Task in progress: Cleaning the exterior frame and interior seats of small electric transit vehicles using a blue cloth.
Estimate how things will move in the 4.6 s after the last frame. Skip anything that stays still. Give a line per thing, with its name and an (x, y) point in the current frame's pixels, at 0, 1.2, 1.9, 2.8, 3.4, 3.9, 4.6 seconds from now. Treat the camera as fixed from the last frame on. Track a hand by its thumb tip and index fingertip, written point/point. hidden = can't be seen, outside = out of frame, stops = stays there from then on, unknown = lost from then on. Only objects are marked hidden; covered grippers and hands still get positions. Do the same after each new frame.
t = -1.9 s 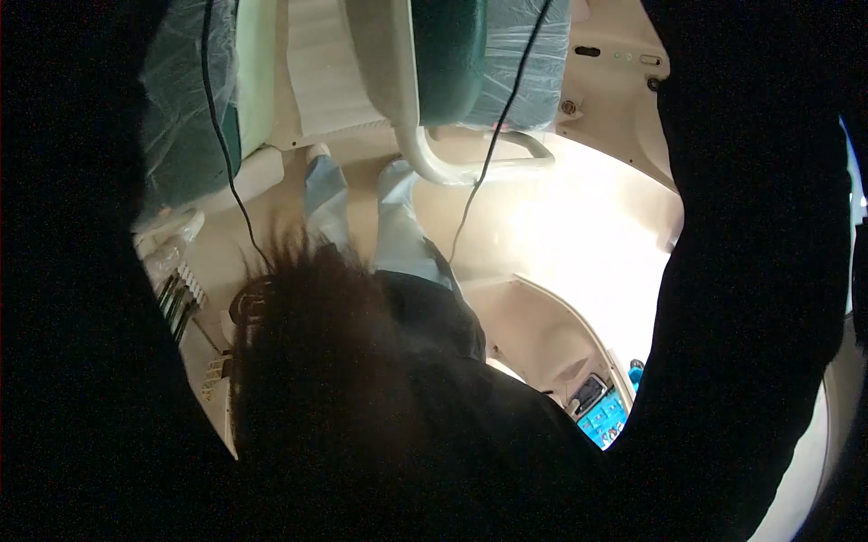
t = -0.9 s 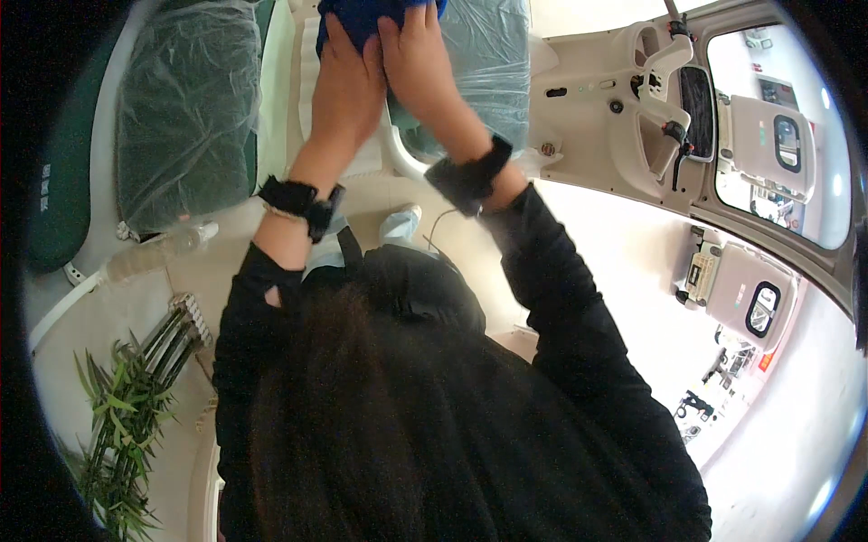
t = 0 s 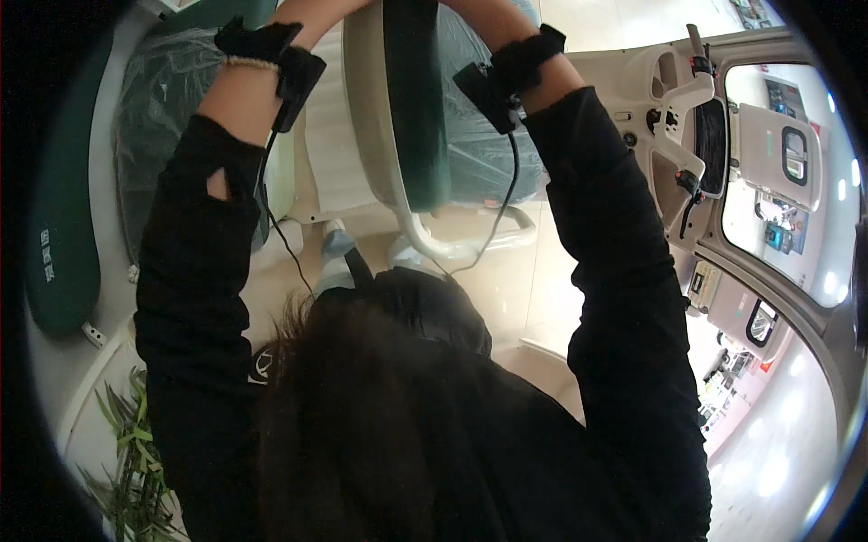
blue cleaning cloth: hidden outside outside (363, 293) (280, 452) (334, 488) (422, 521)
left hand: outside outside (402, 43)/(344, 28) (346, 325)/(341, 316) (314, 468)/(311, 465) (376, 496)/(375, 493) (424, 516)/(441, 522)
right hand: outside outside (401, 39)/(401, 20) (368, 273)/(370, 251) (239, 429)/(242, 414) (292, 490)/(289, 476) (403, 523)/(399, 520)

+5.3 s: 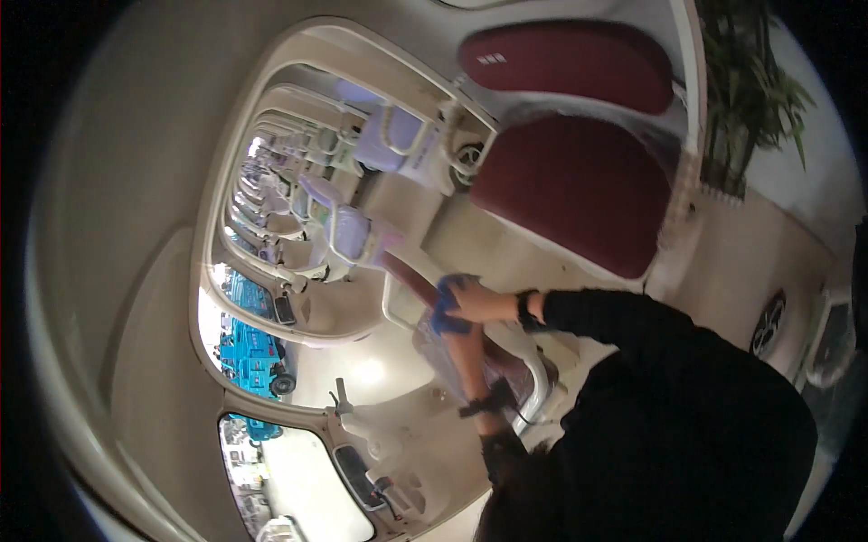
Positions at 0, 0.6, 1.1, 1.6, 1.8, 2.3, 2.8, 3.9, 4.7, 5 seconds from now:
blue cleaning cloth: (450, 306) (441, 296) (426, 282) (412, 269) (409, 269) (426, 287) (483, 333) (419, 280) (391, 266) (384, 265)
left hand: (480, 317)/(447, 313) (469, 313)/(451, 309) (444, 299)/(436, 296) (427, 279)/(420, 270) (426, 280)/(418, 277) (450, 301)/(434, 310) (516, 350)/(469, 353) (435, 304)/(417, 310) (403, 297)/(406, 282) (408, 273)/(405, 283)
right hand: (446, 316)/(448, 283) (430, 312)/(430, 283) (412, 297)/(417, 271) (396, 282)/(399, 261) (393, 279)/(396, 258) (422, 289)/(429, 272) (493, 351)/(481, 329) (411, 289)/(407, 282) (392, 274)/(386, 265) (385, 264)/(384, 260)

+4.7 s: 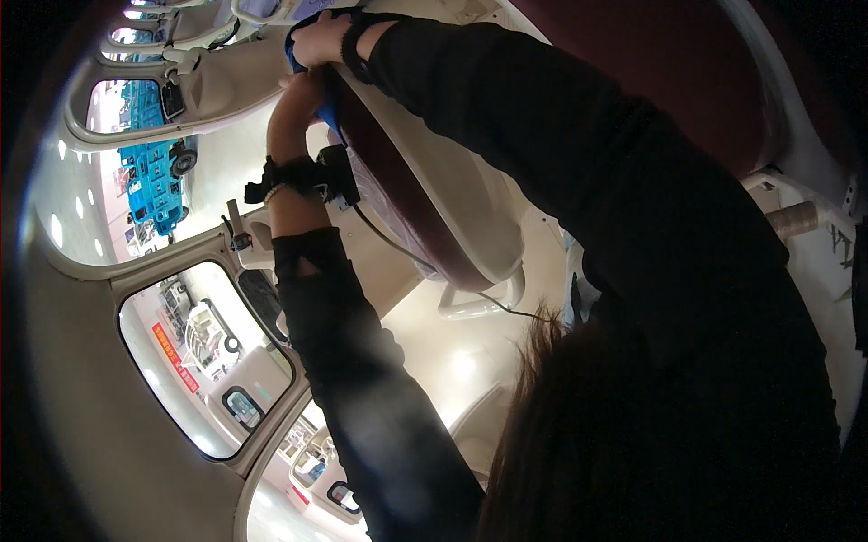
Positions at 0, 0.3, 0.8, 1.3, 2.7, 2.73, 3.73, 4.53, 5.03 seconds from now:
blue cleaning cloth: (306, 51) (294, 53) (333, 91) (409, 174) (454, 276) (451, 274) (390, 392) (335, 405) (301, 374)
left hand: (322, 104)/(329, 77) (335, 66)/(328, 78) (367, 111)/(317, 114) (480, 208)/(385, 191) (526, 362)/(526, 355) (522, 362)/(522, 356) (396, 395)/(391, 390) (343, 417)/(346, 416) (307, 386)/(308, 384)
right hand: (307, 69)/(300, 50) (295, 55)/(296, 45) (337, 97)/(323, 75) (471, 190)/(453, 160) (464, 274)/(455, 263) (462, 273)/(452, 262) (388, 394)/(380, 394) (326, 397)/(326, 390) (293, 368)/(297, 365)

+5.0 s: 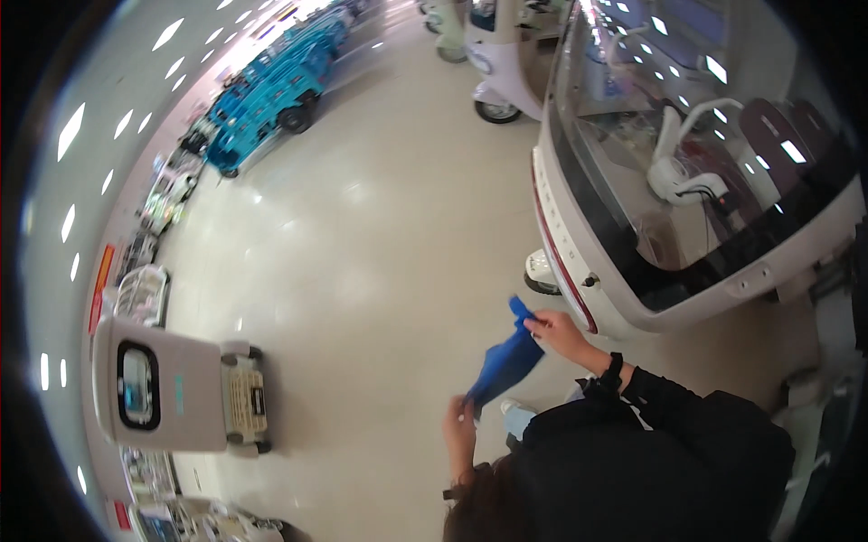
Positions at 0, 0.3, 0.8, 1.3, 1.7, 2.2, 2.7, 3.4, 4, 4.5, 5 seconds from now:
blue cleaning cloth: (507, 359) (552, 280) (611, 235) (640, 202) (625, 188) (621, 194) (588, 164) (560, 82) (579, 15) (615, 35) (612, 79)
left hand: (470, 403)/(470, 401) (496, 336)/(496, 330) (542, 270)/(543, 267) (579, 224)/(584, 217) (552, 202)/(564, 196) (556, 189)/(573, 186) (542, 149)/(550, 149) (532, 83)/(537, 84) (562, 15)/(577, 5) (609, 55)/(616, 30) (599, 99)/(612, 78)
right hand: (528, 324)/(533, 327) (604, 271)/(596, 279) (659, 213)/(657, 203) (687, 176)/(718, 185) (655, 173)/(683, 181) (657, 194)/(682, 208) (626, 171)/(645, 188) (567, 65)/(581, 54) (597, 3)/outside (632, 24)/(651, 12) (627, 65)/(650, 65)

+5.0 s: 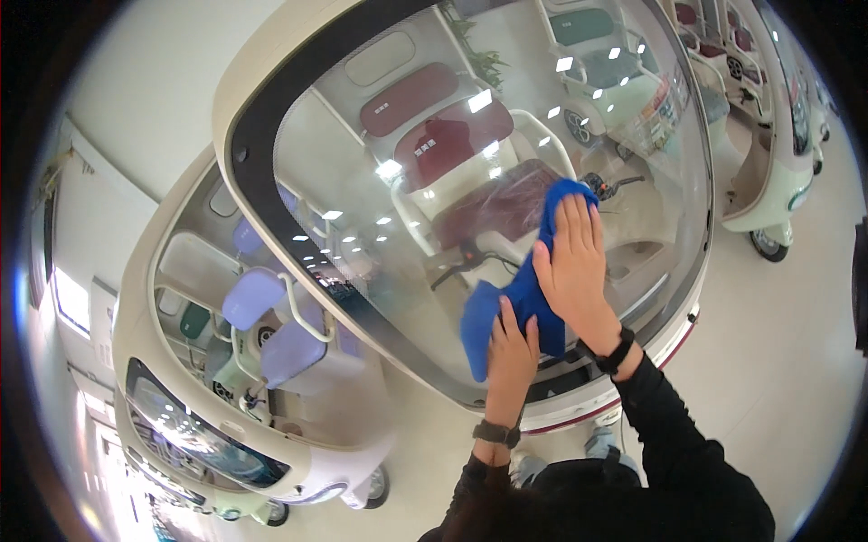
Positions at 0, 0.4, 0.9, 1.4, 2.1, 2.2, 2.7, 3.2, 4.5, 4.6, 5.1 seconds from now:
blue cleaning cloth: (529, 287) (557, 358) (475, 308) (435, 299) (415, 294) (394, 272) (328, 204) (482, 117) (510, 293) (467, 286) (406, 305)
left hand: (530, 320)/(491, 298) (550, 381)/(539, 352) (468, 328)/(434, 282) (444, 324)/(401, 293) (424, 321)/(360, 286) (405, 296)/(336, 267) (344, 219)/(274, 198) (497, 146)/(418, 103) (493, 345)/(482, 314) (467, 344)/(450, 314) (464, 380)/(437, 355)
right hand: (539, 245)/(558, 202) (579, 341)/(613, 315) (507, 294)/(549, 238) (445, 284)/(439, 227) (438, 281)/(434, 212) (407, 254)/(389, 182) (333, 172)/(299, 114) (502, 73)/(513, 14) (528, 257)/(546, 195) (477, 248)/(483, 184) (381, 303)/(360, 261)

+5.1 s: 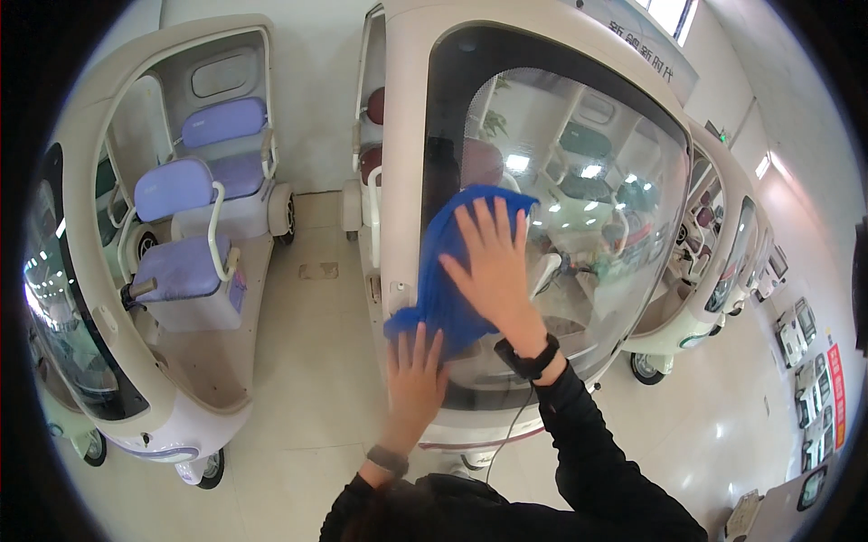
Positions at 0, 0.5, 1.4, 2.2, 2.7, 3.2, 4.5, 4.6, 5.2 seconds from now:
blue cleaning cloth: (454, 271) (452, 333) (569, 347) (528, 212) (465, 166) (486, 133) (652, 182) (656, 183) (660, 217)
left hand: (448, 366)/(438, 333) (449, 405)/(434, 375) (556, 385)/(562, 356) (513, 283)/(503, 239) (483, 272)/(450, 225) (511, 246)/(464, 187) (656, 255)/(651, 210) (661, 253)/(655, 209) (658, 276)/(659, 236)
right hand: (449, 256)/(464, 210) (451, 329)/(460, 288) (591, 333)/(617, 312) (532, 173)/(557, 123) (445, 126)/(438, 69) (477, 98)/(482, 45) (651, 145)/(665, 122) (656, 147)/(669, 126) (664, 190)/(671, 175)

